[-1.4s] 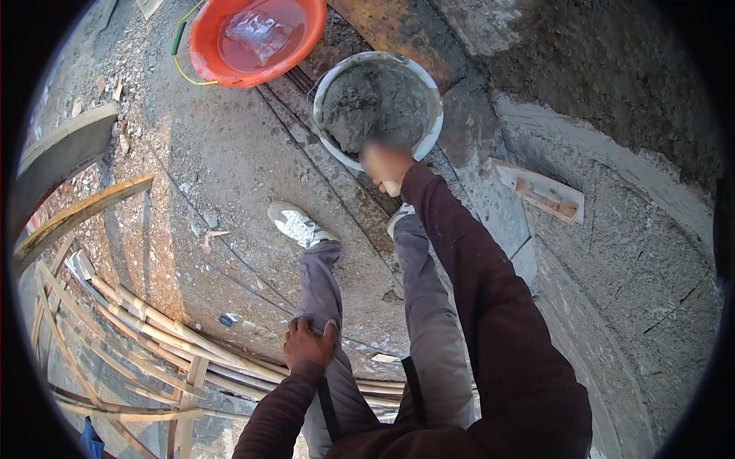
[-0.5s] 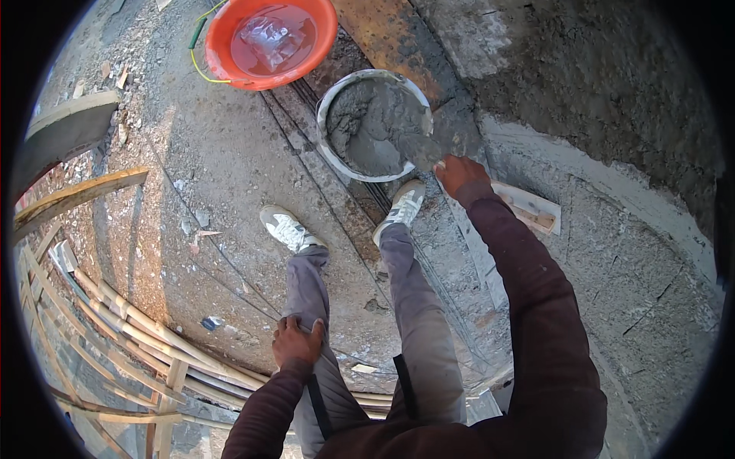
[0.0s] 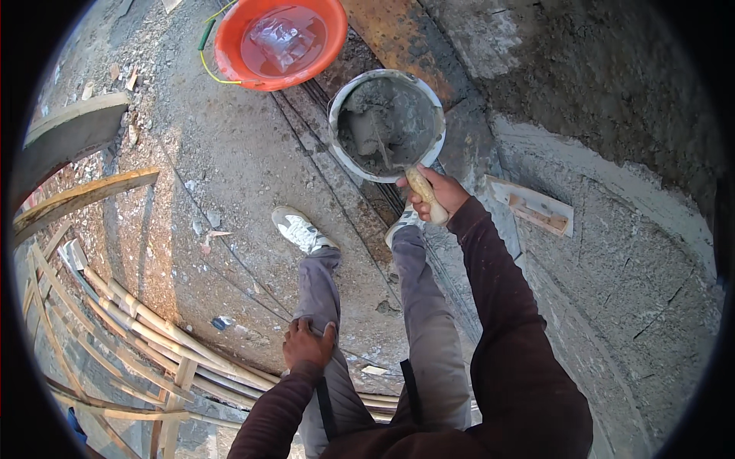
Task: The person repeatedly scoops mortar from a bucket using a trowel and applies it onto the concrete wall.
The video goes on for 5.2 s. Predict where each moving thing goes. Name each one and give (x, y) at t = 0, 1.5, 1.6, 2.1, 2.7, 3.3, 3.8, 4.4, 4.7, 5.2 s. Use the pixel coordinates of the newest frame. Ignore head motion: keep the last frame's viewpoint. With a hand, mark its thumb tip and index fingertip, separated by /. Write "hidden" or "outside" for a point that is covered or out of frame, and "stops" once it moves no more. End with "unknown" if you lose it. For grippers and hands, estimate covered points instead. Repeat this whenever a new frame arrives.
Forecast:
pointed steel trowel with wooden handle: (390, 161) (406, 228) (481, 165) (532, 144) (423, 147) (473, 129) (492, 129) (409, 155) (393, 183) (518, 62)
left hand: (333, 328)/(308, 322) (358, 321)/(338, 325) (353, 317)/(334, 320) (355, 323)/(336, 324) (355, 324)/(336, 323) (346, 319)/(331, 323) (357, 325)/(341, 325) (337, 330)/(324, 329) (346, 324)/(331, 326) (343, 320)/(331, 322)
right hand: (419, 162)/(399, 183) (460, 239)/(456, 218) (518, 179)/(509, 181) (555, 175)/(556, 169) (439, 169)/(449, 161) (496, 140)/(487, 150) (517, 154)/(521, 141) (419, 177)/(431, 170) (433, 200)/(439, 182) (529, 85)/(526, 95)

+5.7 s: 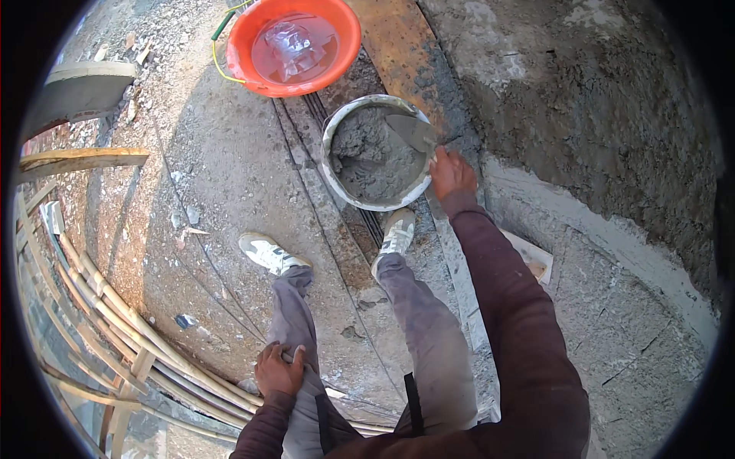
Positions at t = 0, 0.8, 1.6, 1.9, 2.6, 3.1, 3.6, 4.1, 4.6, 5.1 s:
pointed steel trowel with wooden handle: (420, 137) (370, 210) (493, 183) (382, 148) (356, 257) (628, 167) (429, 143) (374, 188) (404, 169) (396, 141)
left hand: (302, 352)/(286, 350) (313, 347)/(295, 348) (297, 346)/(282, 345) (275, 346)/(264, 343) (320, 347)/(304, 349) (329, 344)/(308, 343) (296, 348)/(284, 344) (293, 346)/(279, 341) (329, 345)/(313, 344) (319, 350)/(304, 347)
right hand: (426, 169)/(434, 162) (421, 243)/(426, 222) (508, 218)/(507, 215) (381, 174)/(392, 168) (432, 289)/(436, 254) (631, 190)/(612, 193) (439, 168)/(445, 164) (376, 199)/(384, 206) (425, 178)/(419, 184) (423, 169)/(419, 160)

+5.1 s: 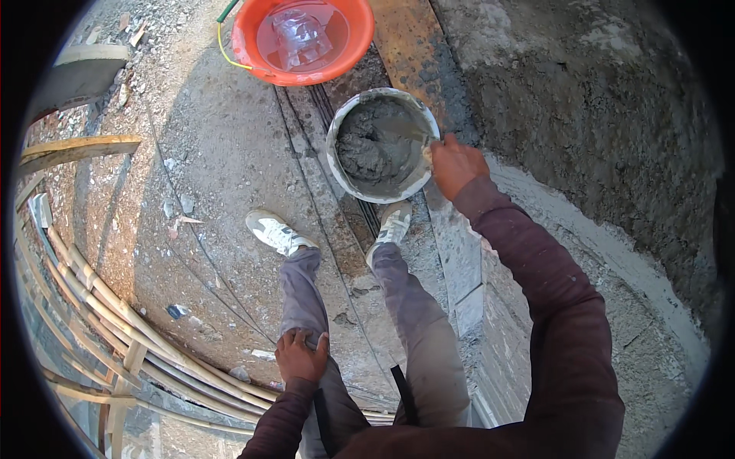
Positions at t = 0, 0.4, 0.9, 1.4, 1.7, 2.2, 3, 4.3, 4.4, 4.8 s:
pointed steel trowel with wooden handle: (410, 132) (374, 149) (386, 131) (392, 163) (372, 143) (392, 132) (414, 159) (388, 178) (414, 180) (380, 160)
left hand: (324, 339)/(309, 335) (305, 337)/(292, 333) (307, 336)/(294, 331) (313, 337)/(299, 333) (318, 333)/(302, 332) (320, 331)/(303, 329) (310, 335)/(293, 331) (321, 331)/(303, 328) (318, 334)/(300, 331) (311, 335)/(295, 331)
right hand: (436, 162)/(432, 152) (390, 183)/(391, 177) (389, 159)/(390, 157) (401, 180)/(409, 177) (384, 151)/(366, 156) (396, 162)/(404, 152) (434, 192)/(435, 177) (403, 189)/(409, 196) (427, 197)/(439, 194) (383, 167)/(389, 171)

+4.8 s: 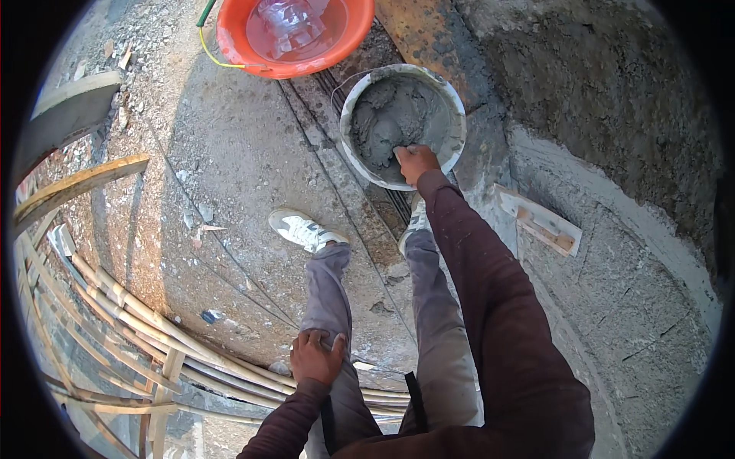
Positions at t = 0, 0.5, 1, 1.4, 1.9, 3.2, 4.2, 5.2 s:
pointed steel trowel with wooden handle: (392, 149) (418, 177) hidden (697, 175) (530, 176) hidden (398, 122) hidden
left hand: (339, 341)/(322, 338) (335, 338)/(314, 334) (250, 353)/(252, 351) (293, 380)/(297, 381) (339, 344)/(325, 336) (284, 384)/(289, 382) (320, 354)/(302, 347) (285, 381)/(287, 377)
right hand: (395, 156)/(402, 160) (433, 207)/(443, 199) outside (704, 222)/(685, 232) (559, 215)/(562, 203) unknown

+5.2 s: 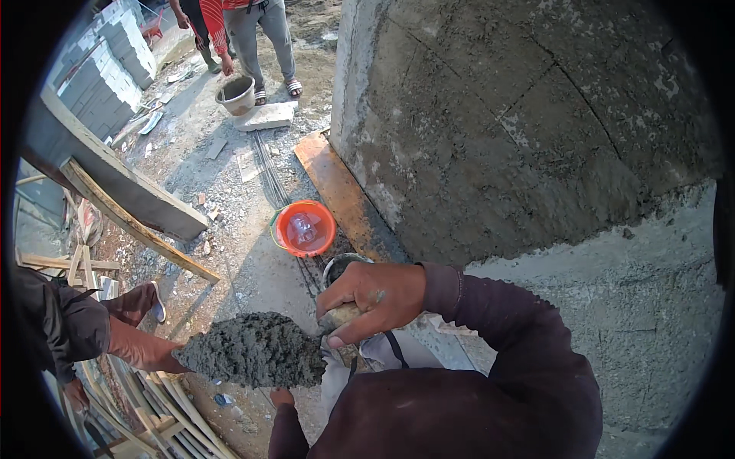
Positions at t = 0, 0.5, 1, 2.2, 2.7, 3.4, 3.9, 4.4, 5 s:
pointed steel trowel with wooden handle: (287, 344) (593, 175) hidden (304, 341) (300, 335) (283, 390) (271, 408) (290, 401) (319, 385)
orange plastic bucket: (304, 228) (304, 228) (304, 228) (304, 228) (309, 228) (332, 300) (381, 363) stops
white mortar bucket: (345, 267) (345, 267) (345, 267) (345, 267) (345, 267) (345, 267) (345, 267) (345, 267) (359, 292)
left hand: (281, 380)/(282, 384) (286, 381)/(288, 380) (237, 313)/(236, 315) (270, 222)/(264, 215) (289, 223)/(286, 229) (327, 287)/(314, 288) (376, 358)/(372, 358) (348, 324)/(334, 323) (355, 278)/(353, 286)
right hand: (336, 338)/(334, 318) (590, 199)/(578, 208) (381, 413)/(387, 420) (282, 344)/(288, 358) (278, 340)/(284, 351) (267, 386)/(260, 388) (256, 402)/(250, 402) (274, 400)/(269, 402) (299, 387)/(295, 390)

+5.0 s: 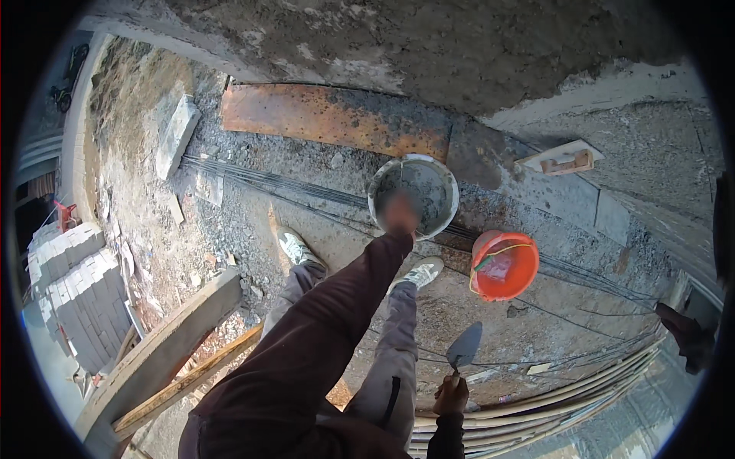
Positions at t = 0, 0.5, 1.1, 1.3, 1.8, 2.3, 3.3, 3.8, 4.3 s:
pointed steel trowel with wooden handle: (462, 352) (417, 309) (357, 221) (334, 187) (328, 217) (316, 177) (337, 190) (315, 213) (340, 177)
white mortar bucket: (413, 196) (328, 189) (313, 190) stops
left hand: (394, 190)/(401, 200) (345, 183)/(348, 196) (253, 241)/(254, 243) (268, 298)/(267, 297) (338, 330)/(329, 332) (316, 336)/(312, 334) (326, 336)/(319, 334) (345, 328)/(337, 330) (350, 337)/(346, 338)
right hand: (444, 375)/(442, 379) (408, 348)/(412, 351) (361, 248)/(374, 238) (348, 187)/(353, 175) (317, 209)/(324, 217) (322, 181)/(330, 176) (346, 198)/(351, 188) (323, 201)/(326, 217) (351, 181)/(357, 170)

